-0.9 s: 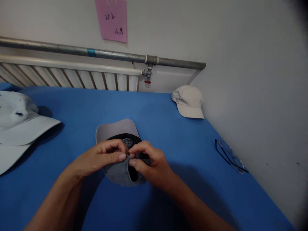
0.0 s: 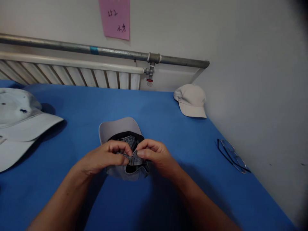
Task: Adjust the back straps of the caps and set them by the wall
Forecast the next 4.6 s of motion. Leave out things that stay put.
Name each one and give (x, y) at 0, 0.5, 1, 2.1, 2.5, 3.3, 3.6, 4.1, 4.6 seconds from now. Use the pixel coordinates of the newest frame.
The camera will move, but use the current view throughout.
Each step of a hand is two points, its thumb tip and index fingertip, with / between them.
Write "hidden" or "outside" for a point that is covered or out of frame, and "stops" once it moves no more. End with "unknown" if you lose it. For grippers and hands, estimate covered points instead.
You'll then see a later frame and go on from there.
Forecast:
right hand: (137, 152)/(138, 152) (136, 157)/(138, 155) (135, 162)/(137, 158) (135, 160)/(137, 158) (135, 162)/(136, 162) (131, 164)/(136, 161) (131, 161)/(135, 160) (131, 159)/(135, 159) (131, 157)/(134, 158)

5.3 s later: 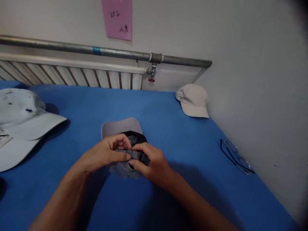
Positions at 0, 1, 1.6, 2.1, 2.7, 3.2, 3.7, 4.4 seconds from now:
left hand: (132, 155)/(129, 150) (131, 150)/(128, 153) (125, 147)/(122, 150) (135, 153)/(128, 158) (138, 154)/(131, 161) (135, 153)/(131, 157) stops
right hand: (131, 160)/(130, 151) (132, 157)/(131, 150) (136, 154)/(136, 150) (135, 161)/(131, 152) (142, 155)/(139, 150) (143, 152)/(142, 149) (140, 151)/(140, 154) (135, 159)/(130, 151)

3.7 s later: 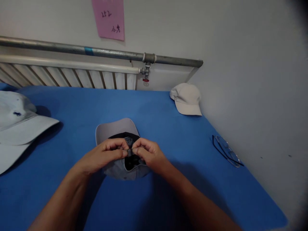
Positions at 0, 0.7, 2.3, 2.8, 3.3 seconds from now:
gray embroidered baseball cap: (121, 150) (120, 151) (100, 163) (87, 158) (120, 155)
left hand: (129, 152)/(125, 155) (130, 153)/(125, 155) (46, 157)/(65, 163) unknown
right hand: (134, 150)/(134, 153) (129, 158)/(124, 150) (138, 146)/(129, 135) (140, 149)/(141, 151) (144, 143)/(144, 142)

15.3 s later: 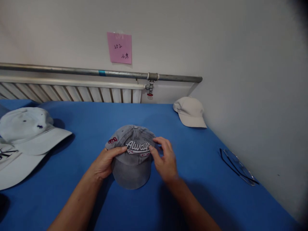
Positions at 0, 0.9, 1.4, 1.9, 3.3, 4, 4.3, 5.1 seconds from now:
gray embroidered baseball cap: (132, 156) (137, 160) stops
left hand: (129, 147)/(130, 141) (137, 158)/(137, 148) (137, 158)/(137, 149) (132, 154)/(134, 150) (133, 148)/(134, 145) (134, 150)/(133, 144) (137, 155)/(134, 143) (136, 157)/(134, 146)
right hand: (151, 146)/(151, 142) (140, 156)/(140, 153) (141, 156)/(140, 155) (140, 156)/(140, 149) (149, 151)/(146, 150) (144, 155)/(141, 153) (143, 156)/(140, 154) (144, 156)/(143, 155)

